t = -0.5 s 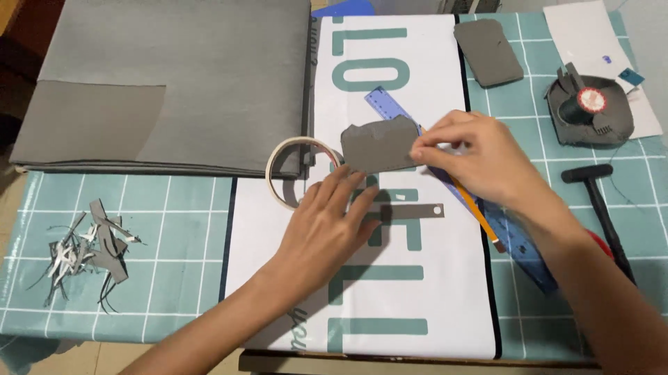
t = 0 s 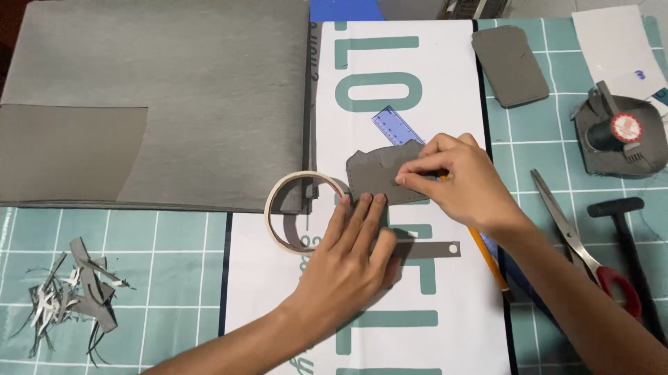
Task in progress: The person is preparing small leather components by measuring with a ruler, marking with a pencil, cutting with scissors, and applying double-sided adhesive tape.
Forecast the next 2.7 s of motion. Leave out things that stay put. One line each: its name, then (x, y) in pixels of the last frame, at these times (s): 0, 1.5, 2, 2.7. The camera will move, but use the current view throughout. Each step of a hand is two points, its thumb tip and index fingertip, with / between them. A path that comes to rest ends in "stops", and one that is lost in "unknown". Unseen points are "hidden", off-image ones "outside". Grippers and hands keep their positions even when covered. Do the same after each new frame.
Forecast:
right hand: (399, 176)/(394, 175) (409, 188)/(408, 178) (396, 187)/(398, 179) (392, 187)/(401, 180)

